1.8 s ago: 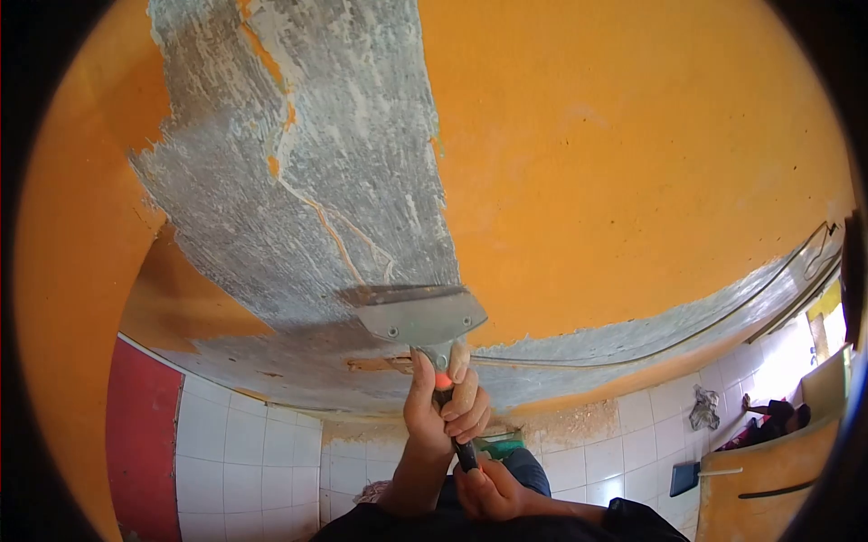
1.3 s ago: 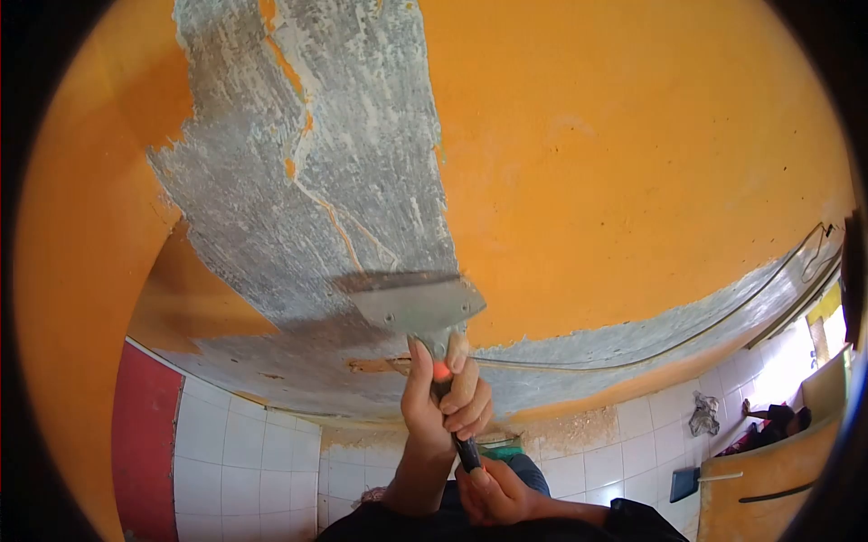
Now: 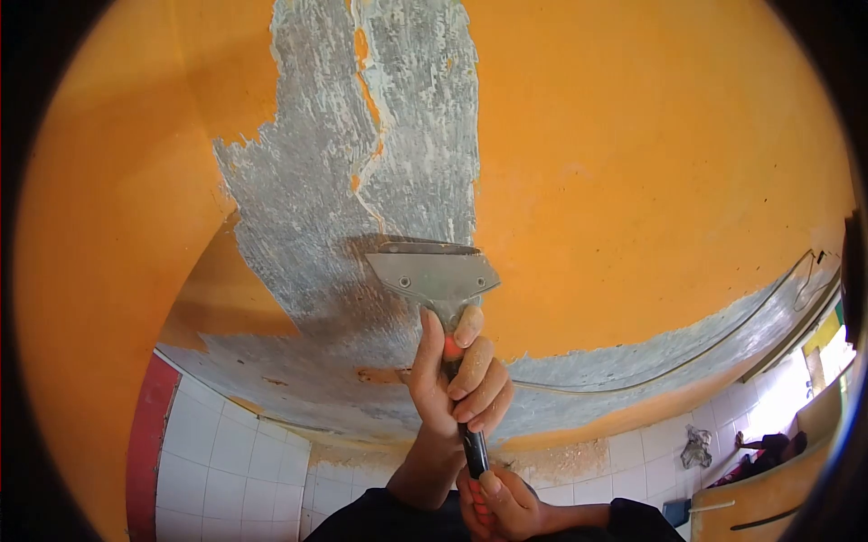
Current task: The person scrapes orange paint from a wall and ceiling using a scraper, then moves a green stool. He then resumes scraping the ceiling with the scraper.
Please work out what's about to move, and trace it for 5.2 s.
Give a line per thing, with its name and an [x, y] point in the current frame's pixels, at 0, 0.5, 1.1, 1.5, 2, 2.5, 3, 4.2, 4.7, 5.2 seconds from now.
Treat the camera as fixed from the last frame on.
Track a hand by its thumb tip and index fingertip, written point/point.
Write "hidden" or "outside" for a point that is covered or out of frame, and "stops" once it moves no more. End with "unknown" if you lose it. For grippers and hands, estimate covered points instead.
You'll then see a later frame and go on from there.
metal paint scraper with black and orange handle: [452, 348] [449, 338] [447, 324] [444, 310] [445, 300] [442, 287] [452, 289] [458, 392] [459, 406] [458, 415]
right hand: [501, 474]/[477, 505] [504, 473]/[477, 503] [512, 470]/[484, 501] [510, 467]/[479, 502] [506, 467]/[477, 502] [512, 456]/[480, 494] [517, 451]/[480, 482] [484, 464]/[474, 489] [479, 465]/[472, 481] [476, 465]/[474, 486]

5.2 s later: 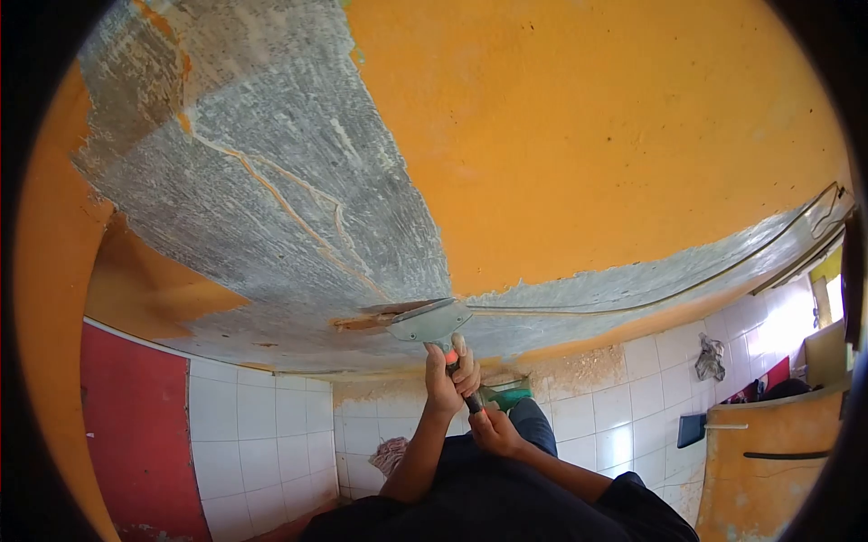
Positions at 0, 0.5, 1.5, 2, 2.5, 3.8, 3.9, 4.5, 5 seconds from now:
right hand: [479, 410]/[480, 432] [480, 416]/[481, 434] [478, 416]/[482, 434] [480, 414]/[483, 433] [482, 415]/[486, 434] [465, 420]/[466, 438] stops

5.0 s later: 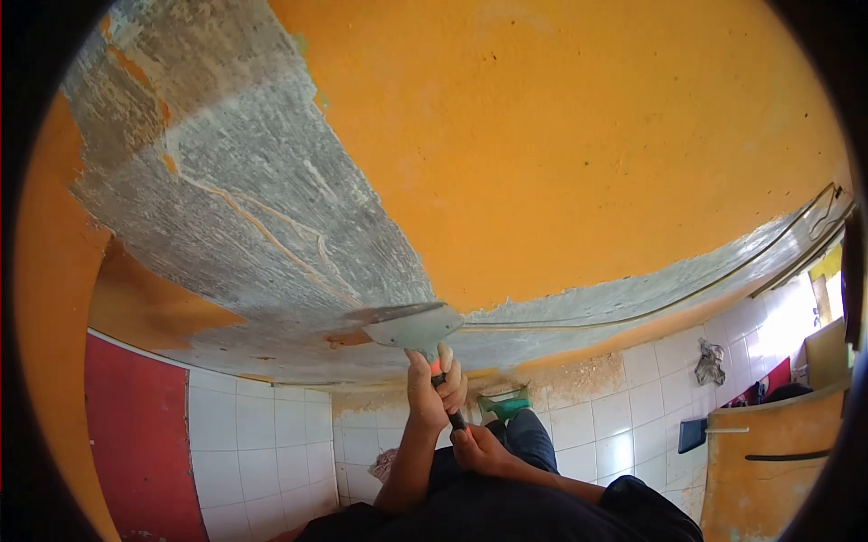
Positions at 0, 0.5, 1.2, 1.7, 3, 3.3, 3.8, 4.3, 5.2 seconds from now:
left hand: [404, 354]/[446, 371] [404, 356]/[445, 374] [402, 354]/[445, 373] [400, 354]/[444, 374] [394, 351]/[442, 373] [394, 350]/[442, 373] [391, 350]/[439, 374] [389, 348]/[438, 373] [382, 348]/[433, 371]

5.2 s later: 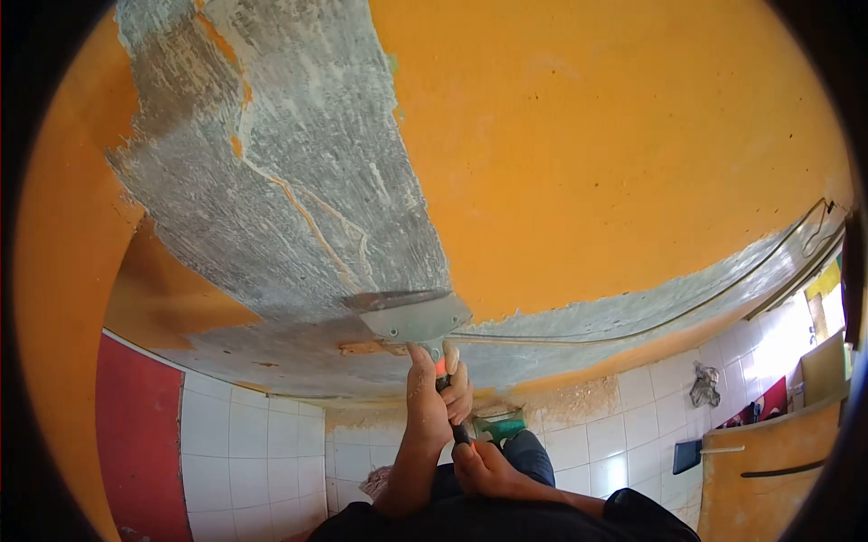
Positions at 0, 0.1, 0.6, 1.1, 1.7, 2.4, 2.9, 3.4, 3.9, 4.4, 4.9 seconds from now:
metal paint scraper with black and orange handle: [441, 366] [438, 364] [439, 363] [441, 364] [434, 361] [435, 369] [436, 367] [432, 363] [428, 358] [428, 356] [420, 351]
left hand: [403, 348]/[450, 372] [401, 346]/[448, 371] [402, 343]/[449, 369] [400, 345]/[450, 371] [404, 335]/[449, 353] [404, 338]/[439, 365] [404, 338]/[440, 365] [399, 332]/[437, 360] [397, 329]/[432, 361] [392, 324]/[431, 357] [378, 314]/[420, 348]
right hand: [464, 444]/[465, 470] [462, 445]/[464, 471] [463, 444]/[464, 469] [464, 450]/[466, 472] [479, 452]/[465, 473] [474, 453]/[460, 469] [472, 453]/[461, 468] [472, 457]/[459, 475] [468, 458]/[459, 478] [474, 460]/[463, 481] [480, 465]/[467, 486]

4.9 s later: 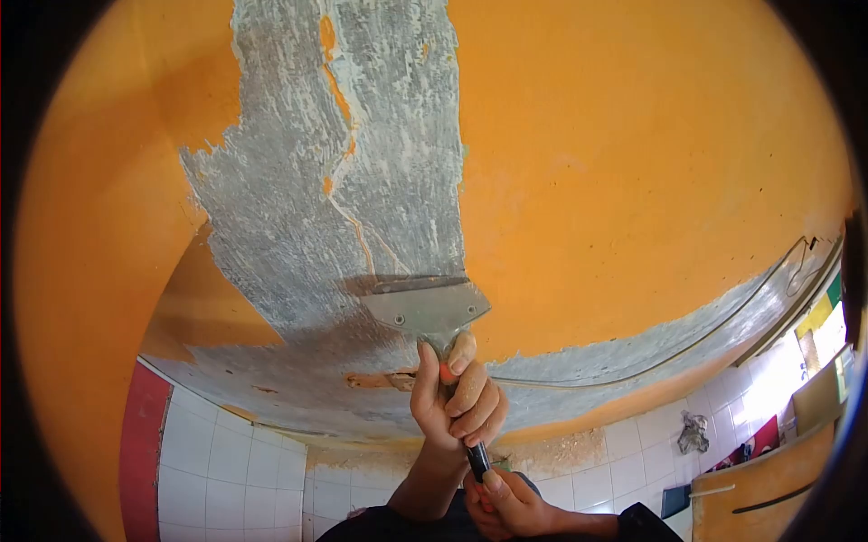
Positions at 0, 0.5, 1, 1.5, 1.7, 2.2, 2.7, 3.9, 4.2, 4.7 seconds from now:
metal paint scraper with black and orange handle: [448, 373] [445, 365] [439, 350] [432, 328] [431, 312] [425, 284] [422, 257] [407, 184] [405, 157] [387, 87]
left hand: [417, 339]/[455, 365] [413, 331]/[453, 362] [405, 314]/[451, 346] [396, 291]/[445, 324] [391, 278]/[444, 311] [384, 245]/[441, 283] [379, 221]/[440, 260] [364, 143]/[437, 170] [364, 125]/[437, 148] [344, 78]/[420, 80]
right hand: [492, 473]/[476, 497] [495, 476]/[482, 505] [499, 474]/[477, 503] [499, 469]/[475, 499] [505, 469]/[478, 505] [511, 471]/[471, 505] [514, 473]/[466, 510] [550, 483]/[480, 526] [557, 488]/[478, 525] [565, 477]/[475, 519]

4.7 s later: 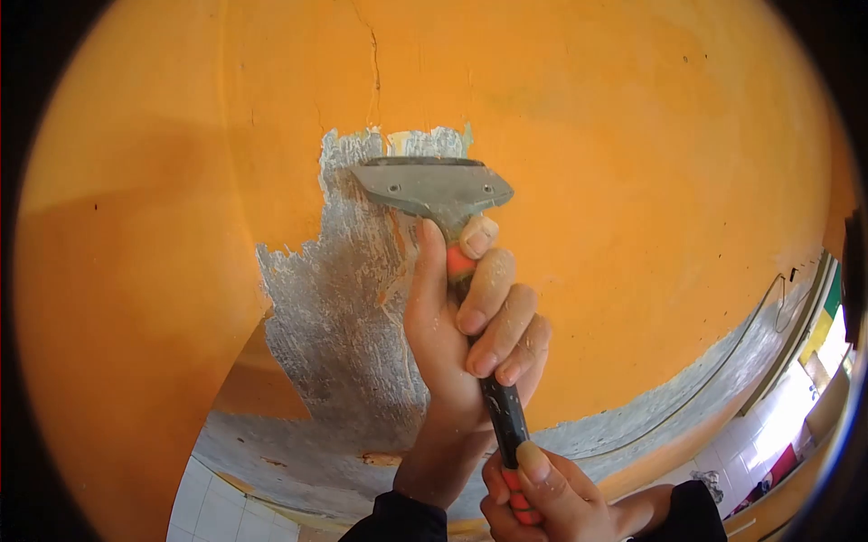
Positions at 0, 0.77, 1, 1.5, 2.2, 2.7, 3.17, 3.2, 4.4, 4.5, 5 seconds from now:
metal paint scraper with black and orange handle: [460, 263] [455, 249] [450, 235] [448, 221] [448, 220] [480, 355] [481, 433] [479, 435] [471, 541] outside outside
left hand: [423, 240]/[475, 260] [414, 224]/[469, 237] [412, 211]/[461, 223] [410, 197]/[461, 206] [410, 191]/[460, 198] [445, 325]/[494, 347] [455, 418]/[499, 420] [455, 420]/[498, 424] [482, 534]/[488, 532] [479, 537]/[484, 533] outside
right hand: [553, 450]/[503, 506] [561, 444]/[510, 514] [560, 435]/[505, 504] [568, 436]/[506, 509] [561, 449]/[501, 503] [520, 503]/[506, 513] [489, 505]/[491, 504] [488, 506]/[490, 506] [503, 537]/[498, 522] outside/[499, 527] outside

